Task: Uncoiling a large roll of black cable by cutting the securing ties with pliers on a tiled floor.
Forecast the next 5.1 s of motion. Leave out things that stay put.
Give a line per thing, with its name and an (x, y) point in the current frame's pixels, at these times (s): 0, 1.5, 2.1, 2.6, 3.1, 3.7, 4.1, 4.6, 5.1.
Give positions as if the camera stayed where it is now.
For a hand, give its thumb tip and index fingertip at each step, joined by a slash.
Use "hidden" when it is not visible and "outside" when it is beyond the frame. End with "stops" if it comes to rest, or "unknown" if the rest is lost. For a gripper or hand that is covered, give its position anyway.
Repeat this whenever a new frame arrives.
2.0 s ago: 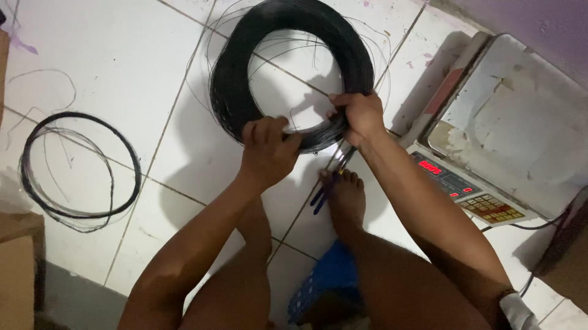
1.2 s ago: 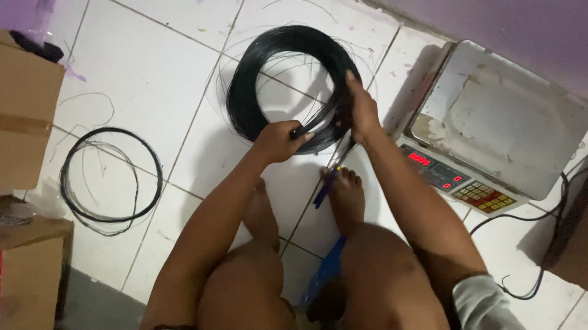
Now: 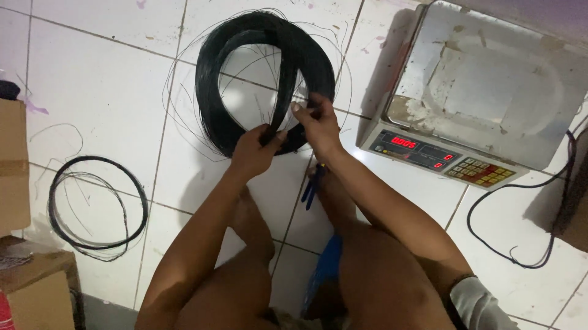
loose bundle of black wire loops: (262, 81) (224, 63) (160, 18) (172, 22) (176, 111) (164, 96) (160, 84) (174, 87) (83, 176)
blue-handled pliers: (315, 177) (320, 167) (310, 97) (309, 57) (316, 118) (282, 102) (293, 100) (313, 112) (215, 158)
left hand: (287, 128)/(280, 141) (236, 110)/(240, 114) (175, 74)/(184, 89) (196, 58)/(206, 75) (182, 122)/(200, 132) (190, 107)/(200, 128) (208, 99)/(219, 111) (203, 109)/(223, 129) (108, 192)/(135, 204)
right hand: (294, 103)/(312, 96) (321, 138)/(338, 127) (323, 64)/(321, 73) (300, 56)/(307, 44) (314, 115)/(324, 89) (286, 110)/(301, 76) (293, 106)/(307, 77) (303, 117)/(321, 90) (224, 150)/(233, 124)

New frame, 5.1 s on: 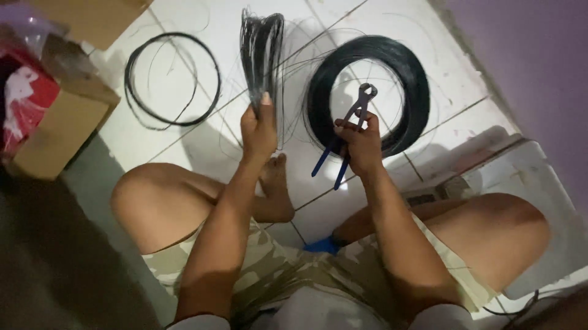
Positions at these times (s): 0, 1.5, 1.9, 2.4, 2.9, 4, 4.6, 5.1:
loose bundle of black wire loops: (263, 73) (339, 113) (347, 108) (348, 99) (325, 101) (316, 64) (235, 80) (269, 99)
blue-handled pliers: (349, 131) (395, 164) (393, 163) (386, 159) stops
left hand: (266, 96)/(272, 117) (354, 165)/(353, 158) (357, 157)/(357, 150) (362, 141)/(348, 111) (333, 121)/(333, 122) (313, 96)/(313, 111) (236, 103)/(243, 113) (264, 114)/(276, 130)
right hand: (337, 127)/(355, 115) (388, 168)/(399, 155) (388, 155)/(407, 148) (411, 123)/(386, 122) (332, 119)/(328, 100) (280, 148)/(281, 153) (239, 157)/(237, 153) (359, 135)/(366, 135)

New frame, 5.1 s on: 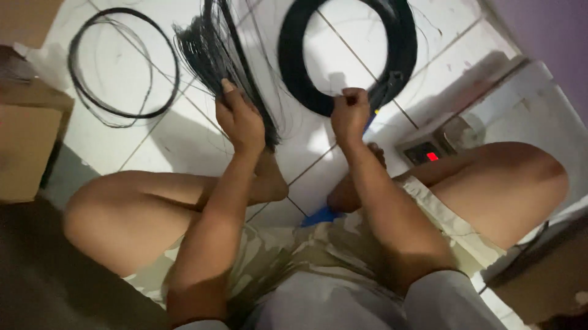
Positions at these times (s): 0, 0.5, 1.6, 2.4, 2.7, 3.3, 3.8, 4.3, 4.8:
loose bundle of black wire loops: (225, 64) (246, 57) (158, 114) (246, 75) (236, 73) (151, 75) (158, 87) (234, 101) (243, 101)
blue-handled pliers: (379, 108) (369, 106) (384, 93) (323, 95) (313, 85) (281, 101) (266, 114) (298, 82) (320, 92)
left hand: (224, 84)/(242, 101) (256, 79)/(270, 100) (173, 122)/(194, 132) (248, 87)/(261, 99) (235, 95)/(250, 105) (158, 95)/(178, 107) (187, 100)/(193, 113) (285, 115)/(270, 99) (291, 106)/(285, 110)
right hand: (342, 90)/(351, 88) (348, 118)/(370, 117) (370, 58)/(369, 66) (328, 124)/(316, 103) (317, 115)/(307, 99) (287, 119)/(285, 110) (274, 137)/(271, 129) (308, 120)/(301, 103) (330, 125)/(321, 113)

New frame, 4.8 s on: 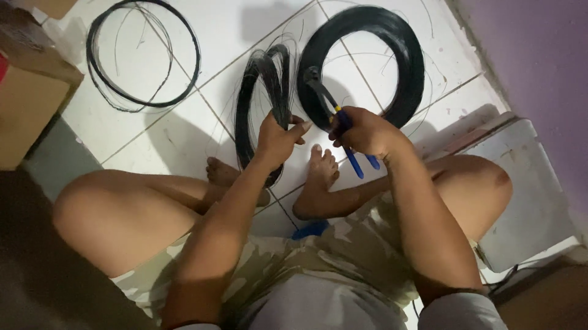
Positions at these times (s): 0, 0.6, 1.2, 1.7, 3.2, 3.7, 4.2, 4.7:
loose bundle of black wire loops: (263, 108) (327, 99) (334, 109) (330, 104) (321, 87) (289, 121) (255, 95) (257, 98)
blue-handled pliers: (338, 113) (375, 154) (389, 179) (369, 179) (359, 140) (368, 145) stops
left hand: (307, 121)/(299, 123) (376, 124)/(361, 119) (380, 150)/(374, 146) (373, 148)/(367, 143) (355, 125)/(344, 121) (331, 104)/(307, 106) (283, 65)/(274, 78) (286, 165)/(267, 123)
right hand: (340, 144)/(333, 131) (362, 174)/(365, 160) (374, 194)/(399, 175) (359, 187)/(357, 184) (356, 133)/(377, 121) (295, 141)/(290, 129) (262, 129)/(273, 132) (253, 111)/(266, 121)

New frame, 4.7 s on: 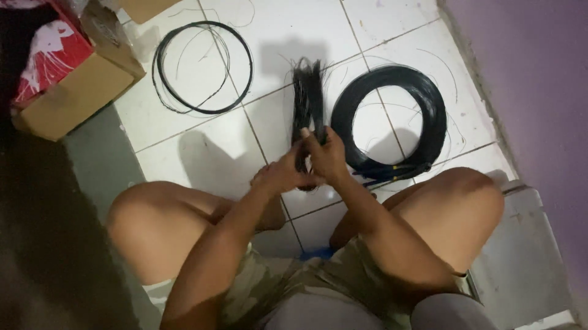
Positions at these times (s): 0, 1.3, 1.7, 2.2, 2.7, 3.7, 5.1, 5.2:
loose bundle of black wire loops: (310, 121) (384, 142) (387, 147) (381, 155) (371, 145) (373, 148) (380, 151) (381, 148)
left hand: (326, 182)/(311, 144) (388, 153)/(375, 145) (400, 161)/(388, 148) (396, 174)/(390, 158) (386, 162)/(383, 148) (403, 158)/(386, 157) (409, 179)/(420, 149) (406, 171)/(400, 151)
right hand: (303, 131)/(311, 142) (407, 163)/(403, 179) (403, 180)/(441, 153) (414, 177)/(427, 149) (401, 180)/(398, 160) (400, 162)/(400, 156) (414, 152)/(416, 149) (420, 164)/(422, 151)

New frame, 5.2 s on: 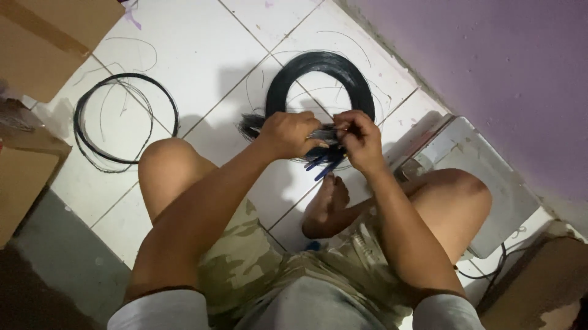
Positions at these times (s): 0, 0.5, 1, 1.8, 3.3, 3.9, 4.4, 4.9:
left hand: (327, 145)/(317, 129) (301, 149)/(311, 145) (307, 143)/(310, 136) (312, 138)/(310, 140) (308, 147)/(311, 133) (320, 124)/(309, 131) (322, 121)/(317, 124) (310, 132)/(314, 123)
right hand: (339, 133)/(335, 121) (320, 143)/(318, 133) (314, 144)/(317, 125) (312, 145)/(311, 129) (320, 137)/(316, 129) (318, 138)/(326, 126) (320, 135)/(329, 115) (319, 135)/(322, 123)

